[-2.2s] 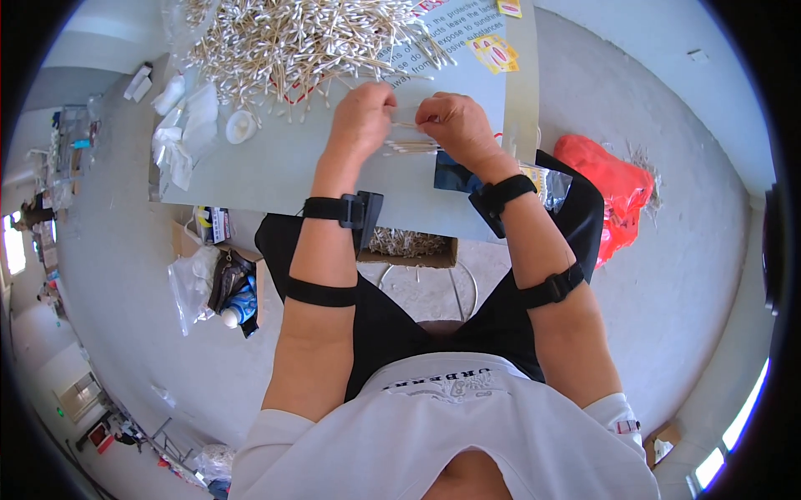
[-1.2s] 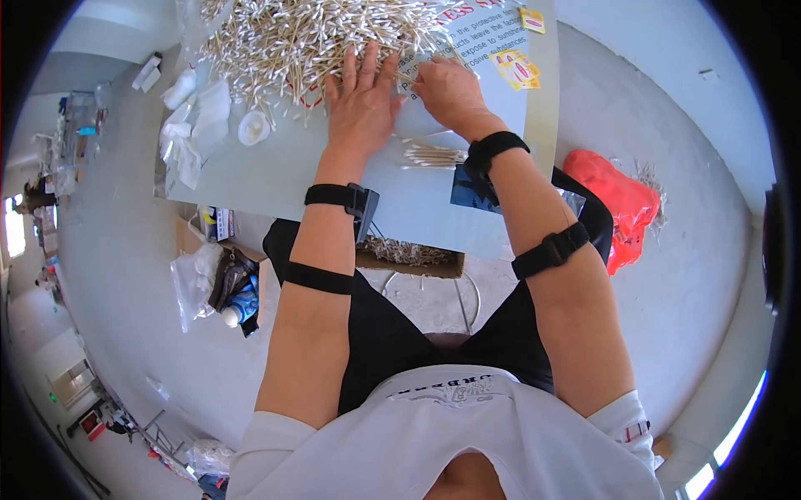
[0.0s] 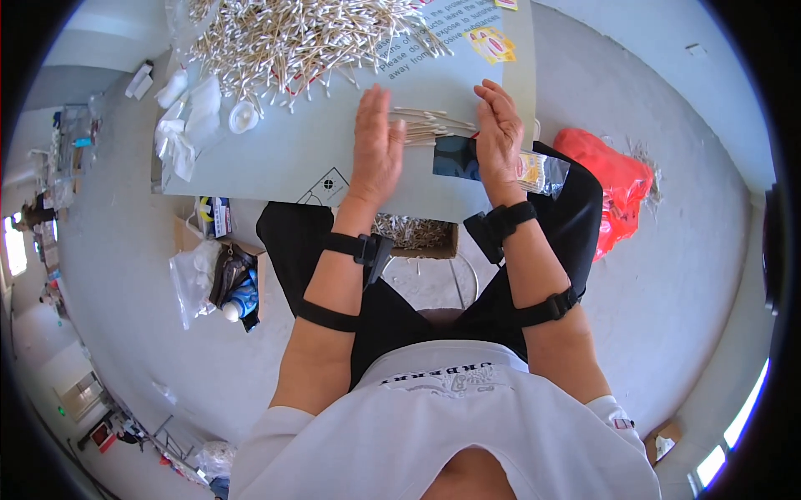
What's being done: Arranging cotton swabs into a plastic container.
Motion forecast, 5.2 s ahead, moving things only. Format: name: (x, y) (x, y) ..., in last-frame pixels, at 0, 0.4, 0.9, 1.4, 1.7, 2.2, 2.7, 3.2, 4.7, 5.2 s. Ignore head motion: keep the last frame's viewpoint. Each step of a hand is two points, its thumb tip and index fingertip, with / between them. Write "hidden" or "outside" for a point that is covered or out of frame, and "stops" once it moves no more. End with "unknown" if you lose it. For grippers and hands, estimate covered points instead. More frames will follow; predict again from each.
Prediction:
bunch of cotton swabs: (423, 130) (432, 125) (415, 163) (439, 134) (433, 146) (444, 118) (463, 124) (453, 119) (453, 144) (454, 141)
left hand: (405, 121)/(389, 89) (416, 105)/(410, 80) (394, 101)/(402, 82) (415, 138)/(399, 124) (424, 178)/(413, 162) (432, 129)/(424, 121) (475, 161)/(454, 131) (439, 136)/(441, 102) (466, 191)/(448, 130) (447, 137)/(427, 93)
right hand: (482, 101)/(476, 92) (464, 90)/(458, 79) (415, 213)/(408, 207) (428, 162)/(428, 155) (476, 134)/(472, 112) (497, 161)/(497, 147) (499, 137)/(504, 135) (478, 99)/(472, 84) (519, 124)/(503, 102) (496, 126)/(488, 105)

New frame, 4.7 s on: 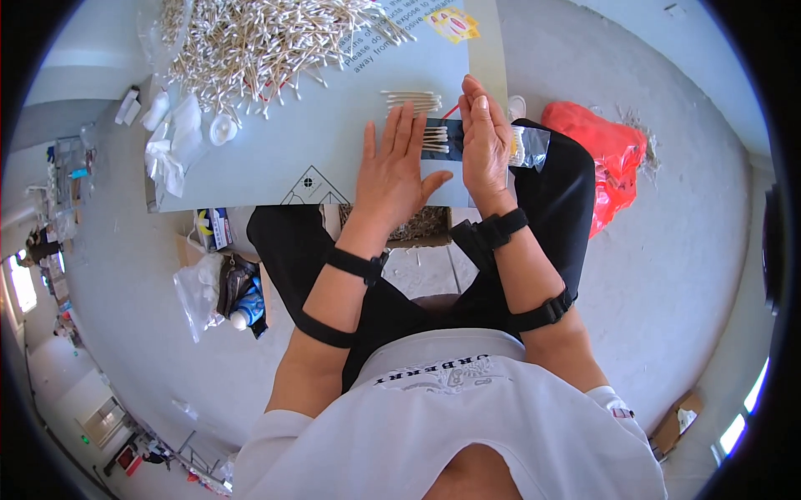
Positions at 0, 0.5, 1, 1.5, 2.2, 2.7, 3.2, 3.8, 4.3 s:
bunch of cotton swabs: (425, 127) (425, 124) (422, 131) (421, 131) (434, 131) (435, 132) (444, 135) (462, 139) (456, 140)
clear plastic swab bag with yellow label: (523, 146) (523, 146) (523, 146) (523, 146) (523, 146) (523, 146) (494, 144) (498, 144) (502, 145)
left hand: (446, 172)/(419, 115) (419, 121)/(393, 80) (402, 110)/(382, 81) (374, 108)/(365, 82) (445, 164)/(424, 111) (443, 164)/(425, 112) (451, 164)/(431, 112) (470, 168)/(454, 116) (455, 139)/(429, 96)
right hand: (487, 97)/(471, 78) (465, 103)/(456, 84) (457, 108)/(450, 89) (469, 102)/(468, 83) (447, 141)/(449, 107) (454, 145)/(450, 111) (495, 134)/(503, 105) unknown

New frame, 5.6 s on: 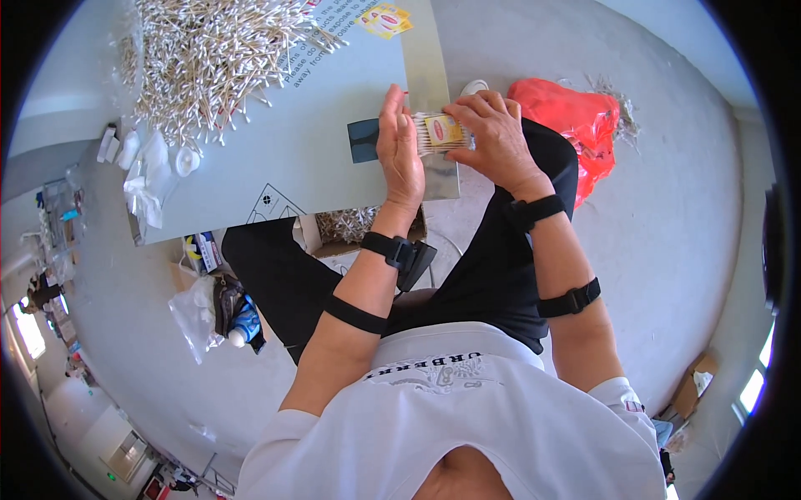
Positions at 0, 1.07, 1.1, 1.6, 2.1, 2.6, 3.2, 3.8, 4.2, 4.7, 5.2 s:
left hand: (405, 118)/(389, 87) (410, 121)/(401, 92) (410, 122)/(401, 93) (409, 133)/(402, 111) (410, 119)/(414, 111) (413, 94)/(419, 100) (400, 127)/(403, 128) (400, 133)/(403, 134) (411, 130)/(401, 127) (414, 136)/(402, 123) (425, 137)/(413, 119)
right hand: (455, 154)/(450, 110) (439, 155)/(434, 114) (439, 156)/(433, 114) (446, 156)/(438, 112) (443, 150)/(433, 113) (442, 153)/(431, 114) (442, 154)/(432, 111) (441, 154)/(431, 111) (442, 154)/(432, 111) (449, 151)/(431, 111) (440, 150)/(430, 108)

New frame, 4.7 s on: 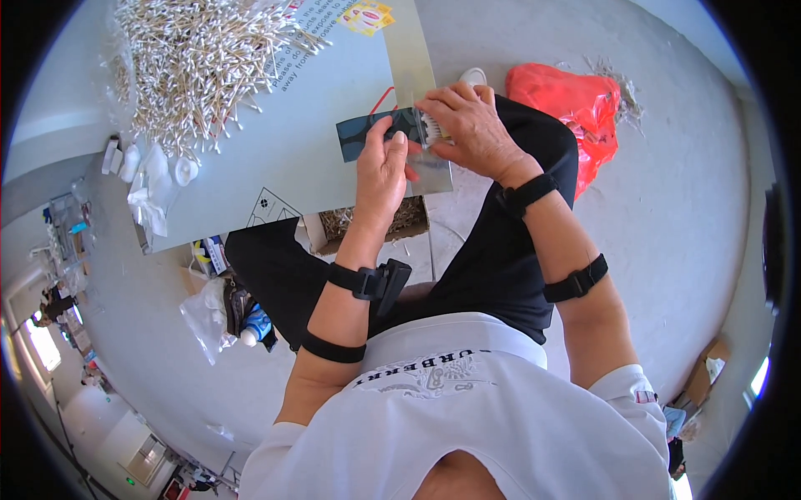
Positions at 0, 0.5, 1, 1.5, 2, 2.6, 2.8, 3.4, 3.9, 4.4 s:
clear plastic swab bag with yellow label: (431, 129) (431, 125) (455, 120) (466, 118) (446, 121) (500, 110) (495, 130) (397, 151) (386, 160) (385, 157)
left hand: (403, 132)/(392, 118) (415, 131)/(404, 113) (435, 145)/(417, 101) unknown
right hand: (443, 144)/(421, 104) (433, 143)/(419, 102) (488, 108)/(491, 101) (467, 128)/(468, 94) (471, 137)/(461, 80) (513, 114)/(508, 102) (479, 163)/(463, 139) (415, 157)/(403, 125) (395, 152)/(398, 147) (398, 149)/(400, 149)

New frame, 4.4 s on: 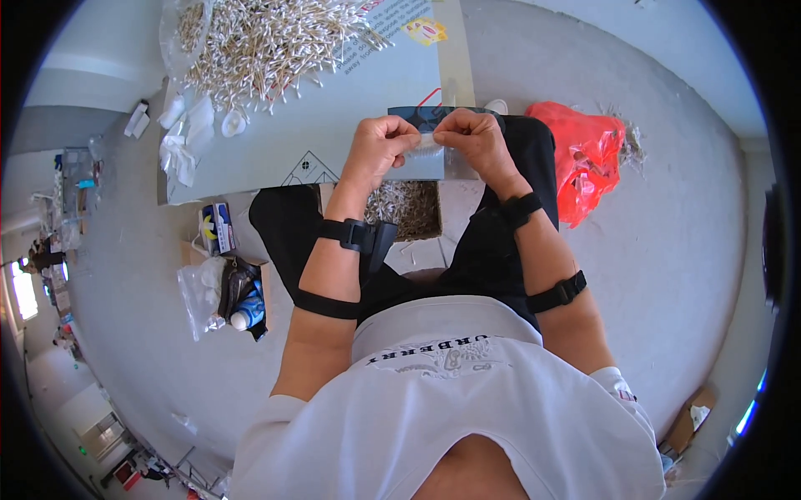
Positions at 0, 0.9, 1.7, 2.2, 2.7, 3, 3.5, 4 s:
left hand: (419, 138)/(418, 139) (414, 137)/(414, 135) (407, 137)/(403, 138) (418, 142)/(416, 136) (425, 140)/(422, 131) (419, 137)/(415, 134) (413, 136)/(410, 133) (401, 135)/(404, 129)

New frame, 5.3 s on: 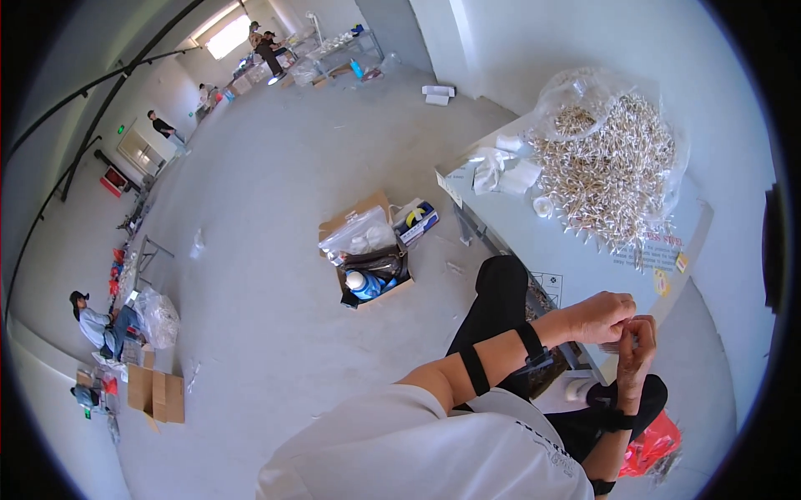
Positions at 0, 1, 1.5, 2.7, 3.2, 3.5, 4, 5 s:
clear plastic swab bag with yellow label: (619, 341) (620, 361) (636, 332) (637, 342) (638, 344) (640, 339) (638, 344) (638, 347)
left hand: (620, 330)/(623, 321) (616, 345)/(623, 337) (632, 354)/(648, 302) (639, 368)/(650, 346) (635, 364)/(650, 343) (631, 333)/(648, 322) (634, 345)/(647, 337) (636, 364)/(652, 345)
right hand: (625, 330)/(629, 332) (644, 358)/(608, 359) (629, 342)/(636, 324) (626, 348)/(638, 332) (625, 349)/(639, 332) (631, 345)/(646, 330) (633, 348)/(646, 335) (627, 353)/(644, 336)

